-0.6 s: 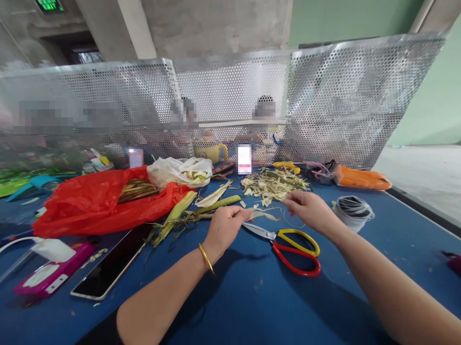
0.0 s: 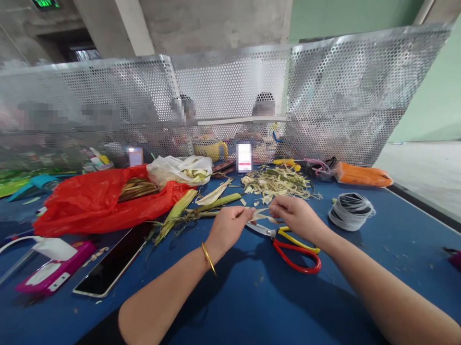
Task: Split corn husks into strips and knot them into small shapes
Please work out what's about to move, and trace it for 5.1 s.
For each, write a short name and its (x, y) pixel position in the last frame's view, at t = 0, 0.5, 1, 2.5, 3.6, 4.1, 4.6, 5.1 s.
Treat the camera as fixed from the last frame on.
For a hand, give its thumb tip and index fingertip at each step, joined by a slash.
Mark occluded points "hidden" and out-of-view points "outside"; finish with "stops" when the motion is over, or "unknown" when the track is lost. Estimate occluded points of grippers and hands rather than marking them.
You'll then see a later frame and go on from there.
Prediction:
narrow pale green husk strip: (261, 215) (256, 218) (264, 212) (264, 212) (271, 211) (243, 231) (220, 240) (233, 241)
right hand: (271, 207)/(274, 217) (262, 219)/(263, 225) (271, 203)/(280, 216) (274, 200)/(281, 207) (294, 181)/(305, 193) (266, 206)/(273, 218) (246, 251)/(251, 260) (244, 252)/(252, 256)

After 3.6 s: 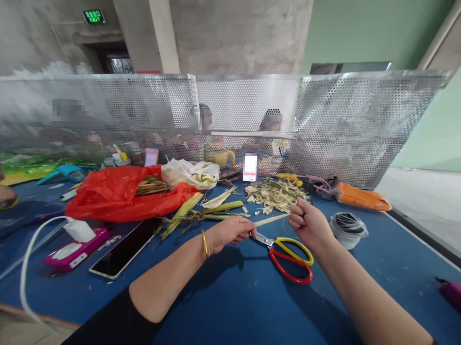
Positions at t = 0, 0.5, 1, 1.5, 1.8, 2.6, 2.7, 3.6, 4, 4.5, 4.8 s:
narrow pale green husk strip: (271, 219) (243, 235) (221, 241) (232, 240) stops
wide cream corn husk: (219, 199) (219, 199) (219, 199) (220, 197) (247, 200) (263, 199) (264, 201) (252, 205) (243, 196) (235, 196) (224, 190)
left hand: (262, 224)/(254, 239) (225, 237)/(226, 240) (208, 227)/(207, 231) (211, 199)/(210, 203) (232, 196)/(232, 199) (259, 198)/(261, 204) (258, 198)/(260, 204) (258, 209)/(259, 209) (244, 194)/(247, 195) (237, 194)/(237, 195) (226, 190)/(225, 192)
right hand: (294, 195)/(302, 207) (266, 214)/(272, 226) (244, 254)/(248, 264) (242, 255)/(249, 260) (262, 226)/(263, 213) (274, 208)/(274, 220) (274, 209)/(274, 217) (262, 223)/(266, 223) (266, 217)/(270, 226) (268, 217)/(275, 226) (274, 210)/(277, 221)

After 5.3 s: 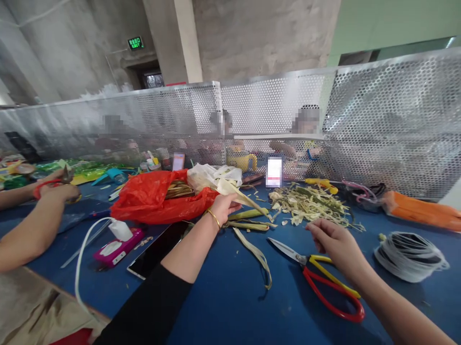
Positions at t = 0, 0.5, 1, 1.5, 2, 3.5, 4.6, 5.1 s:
wide cream corn husk: (238, 195) (238, 198) (238, 202) (238, 206) stops
rolled yellow-green corn husk: (249, 214) (249, 214) (255, 212) (231, 170) (213, 154) (312, 201) (318, 247) (306, 249)
left hand: (240, 194)/(238, 194) (250, 203)/(255, 203) (252, 214)/(248, 215) (232, 173)/(234, 169) (216, 160)/(218, 153) (270, 206)/(270, 206) (316, 241)/(309, 242) (304, 223)/(304, 232)
right hand: (307, 224)/(310, 233) (301, 235)/(301, 241) (298, 242)/(299, 248) (298, 243)/(300, 251) (299, 240)/(300, 247) (304, 224)/(307, 231) (314, 222)/(318, 229) (308, 225)/(309, 230)

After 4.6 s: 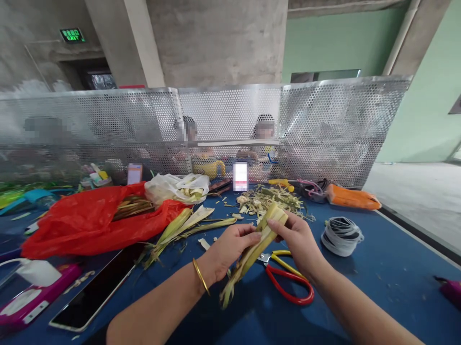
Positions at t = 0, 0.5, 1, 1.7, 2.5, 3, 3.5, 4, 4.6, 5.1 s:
rolled yellow-green corn husk: (259, 244) (248, 249) (249, 251) (236, 252) (206, 233) (193, 225) stops
pale tapered husk leaf: hidden hidden hidden (251, 244) (268, 200) (257, 211) (256, 243) (260, 253) (251, 253) (249, 252)
short pale husk offcut: hidden hidden hidden hidden hidden hidden hidden hidden (257, 263) (283, 242)
left hand: (269, 238)/(265, 239) (259, 223)/(260, 231) (254, 223)/(260, 229) (253, 224)/(250, 233) unknown
right hand: (266, 220)/(272, 226) (260, 224)/(264, 228) (262, 226)/(261, 214) (266, 235)/(258, 232) (266, 221)/(276, 223) (258, 231)/(268, 232) (256, 228)/(260, 230) (256, 230)/(261, 240) (256, 229)/(258, 240) (282, 207)/(288, 202)

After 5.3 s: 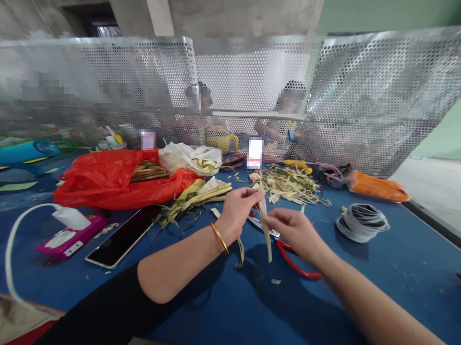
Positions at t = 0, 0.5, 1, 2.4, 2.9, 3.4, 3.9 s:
pale tapered husk leaf: (266, 225) (271, 212) (273, 204) (322, 194) (301, 205) (284, 199) (274, 215)
left hand: (266, 192)/(261, 197) (271, 200)/(270, 206) (266, 196)/(267, 203) (269, 174)/(269, 172) (296, 217)/(290, 227) (266, 205)/(261, 215) (257, 202)/(251, 208)
right hand: (268, 213)/(269, 220) (269, 211)/(268, 227) (276, 204)/(275, 217) (332, 177)/(329, 187) (320, 181)/(317, 190) (319, 181)/(314, 185) (289, 199)/(286, 194)

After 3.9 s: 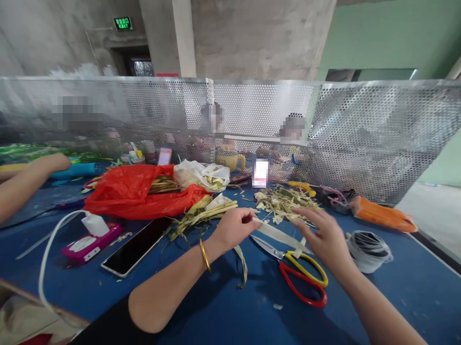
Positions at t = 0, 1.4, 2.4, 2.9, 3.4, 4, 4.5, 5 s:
pale tapered husk leaf: (277, 235) (272, 277) (261, 274) (264, 272) (260, 273) (254, 249) (233, 221) (245, 217)
long thin pale husk strip: hidden hidden hidden hidden hidden (263, 246) (261, 292) (308, 255)
left hand: (262, 221)/(257, 226) (276, 231)/(274, 237) (272, 228)/(271, 236) (272, 228)/(269, 241) (271, 226)/(268, 239) (261, 218)/(260, 230) (239, 197)/(237, 210) (249, 190)/(248, 196)
right hand: (292, 221)/(289, 216) (276, 230)/(277, 235) (270, 233)/(274, 238) (271, 232)/(275, 239) (270, 235)/(274, 242) (276, 245)/(275, 247) outside/(281, 337) (317, 225)/(315, 220)

